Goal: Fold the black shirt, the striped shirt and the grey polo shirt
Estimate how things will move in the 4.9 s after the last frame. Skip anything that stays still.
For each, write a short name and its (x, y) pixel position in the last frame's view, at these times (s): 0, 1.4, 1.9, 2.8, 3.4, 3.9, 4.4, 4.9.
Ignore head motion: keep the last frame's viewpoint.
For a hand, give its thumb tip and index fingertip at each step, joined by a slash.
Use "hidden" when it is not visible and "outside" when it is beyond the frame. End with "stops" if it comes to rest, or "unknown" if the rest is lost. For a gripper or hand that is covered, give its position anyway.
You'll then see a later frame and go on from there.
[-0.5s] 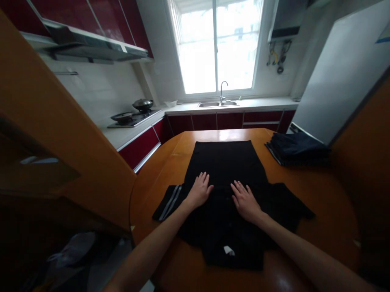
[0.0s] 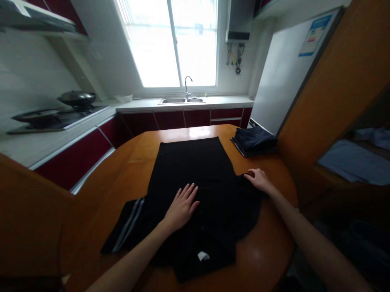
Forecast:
left hand: (199, 201)/(199, 187) (199, 202)/(199, 188) (199, 202)/(200, 188) (200, 203)/(199, 188) (182, 218)/(185, 201) (191, 279)/(196, 238) (175, 274)/(182, 265) (154, 269)/(160, 271)
right hand: (246, 175)/(248, 173) (208, 176)/(218, 166) (214, 166)/(224, 160) (202, 180)/(204, 171) (201, 180)/(204, 170) (204, 183)/(204, 175) (209, 259)/(197, 251) (188, 283)/(188, 286)

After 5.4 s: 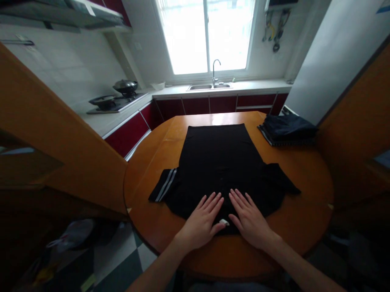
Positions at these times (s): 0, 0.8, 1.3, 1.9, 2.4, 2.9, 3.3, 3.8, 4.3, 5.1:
left hand: (226, 224)/(227, 199) (265, 179)/(266, 168) (268, 184)/(268, 171) (268, 183)/(269, 172) (256, 159)/(258, 159) (253, 166)/(257, 158) (251, 162)/(256, 154) (251, 176)/(257, 165) (272, 201)/(272, 202) (245, 171)/(243, 165)
right hand: (232, 213)/(227, 193) (275, 180)/(273, 170) (288, 179)/(289, 174) (286, 184)/(287, 182) (281, 166)/(281, 165) (267, 152)/(263, 153) (262, 157)/(258, 154) (261, 158)/(257, 155) (260, 158)/(257, 155) (260, 160)/(261, 162)

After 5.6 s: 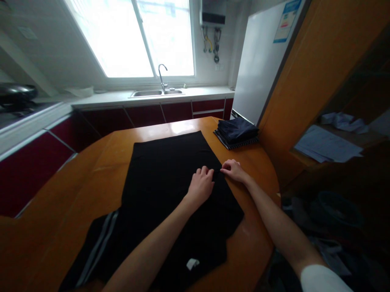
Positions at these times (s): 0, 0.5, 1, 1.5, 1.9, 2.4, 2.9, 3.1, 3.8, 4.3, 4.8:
left hand: (213, 183)/(214, 174) (222, 197)/(224, 199) (219, 170)/(215, 168) (216, 167)/(216, 165) (225, 178)/(228, 169) (220, 173)/(218, 160) (203, 171)/(204, 164) (202, 166)/(204, 164) (211, 170)/(210, 169) (217, 174)/(221, 170) (224, 218)/(229, 197)
right hand: (221, 170)/(223, 171) (220, 167)/(220, 163) (227, 163)/(226, 159) (216, 214)/(219, 191) (218, 234)/(214, 209) (228, 217)/(226, 198) (215, 199)/(218, 182) (225, 176)/(221, 169) (225, 154)/(223, 159) (220, 162)/(219, 159) (216, 167)/(218, 158)

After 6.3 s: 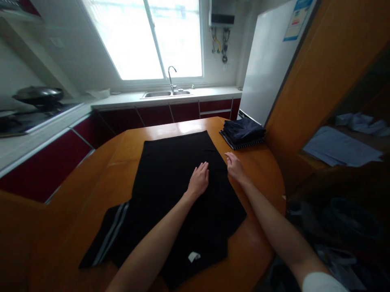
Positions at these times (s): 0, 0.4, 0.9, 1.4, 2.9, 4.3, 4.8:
left hand: (207, 170)/(209, 163) (200, 172)/(204, 162) (208, 189)/(205, 173) (109, 246)/(97, 244) (103, 244)/(104, 238) (146, 248)/(146, 240) (139, 242)/(147, 236)
right hand: (228, 158)/(224, 153) (213, 170)/(211, 161) (223, 163)/(222, 159) (185, 185)/(181, 187) (140, 209)/(132, 211) (153, 199)/(150, 197) (154, 197)/(148, 196)

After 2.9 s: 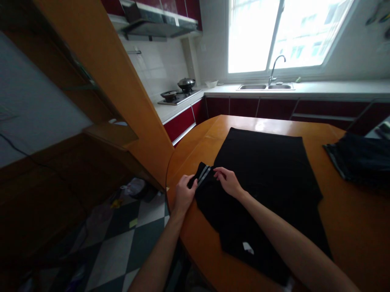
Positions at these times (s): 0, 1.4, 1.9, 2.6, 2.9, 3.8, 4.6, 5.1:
left hand: (196, 179)/(196, 176) (214, 202)/(216, 197) (212, 194)/(217, 194) (199, 184)/(202, 182) (202, 188)/(204, 188) (210, 191)/(207, 199) (222, 172)/(222, 163) (212, 163)/(216, 156)
right hand: (219, 173)/(213, 171) (227, 172)/(225, 169) (227, 171)/(224, 167) (229, 169)/(225, 165) (230, 169)/(225, 165) (232, 170)/(229, 165) (232, 170)/(230, 168) (232, 170)/(231, 168)

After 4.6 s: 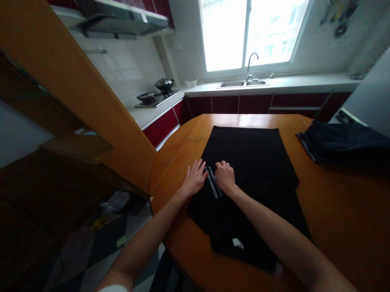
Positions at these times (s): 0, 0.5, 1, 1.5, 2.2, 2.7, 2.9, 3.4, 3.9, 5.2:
left hand: (209, 172)/(208, 163) (197, 165)/(201, 157) (215, 181)/(218, 168) (208, 169)/(209, 160) (211, 165)/(208, 166) (211, 164)/(212, 160) (222, 181)/(226, 171) (220, 191)/(225, 177) (217, 184)/(221, 175) (218, 173)/(214, 161)
right hand: (218, 169)/(216, 167) (218, 169)/(217, 167) (218, 167)/(217, 166) (248, 144)/(242, 142) (299, 171)/(293, 168) (295, 173)/(290, 171) (293, 174)/(288, 172) (296, 173)/(290, 170) (308, 174)/(301, 170) (319, 176)/(311, 168)

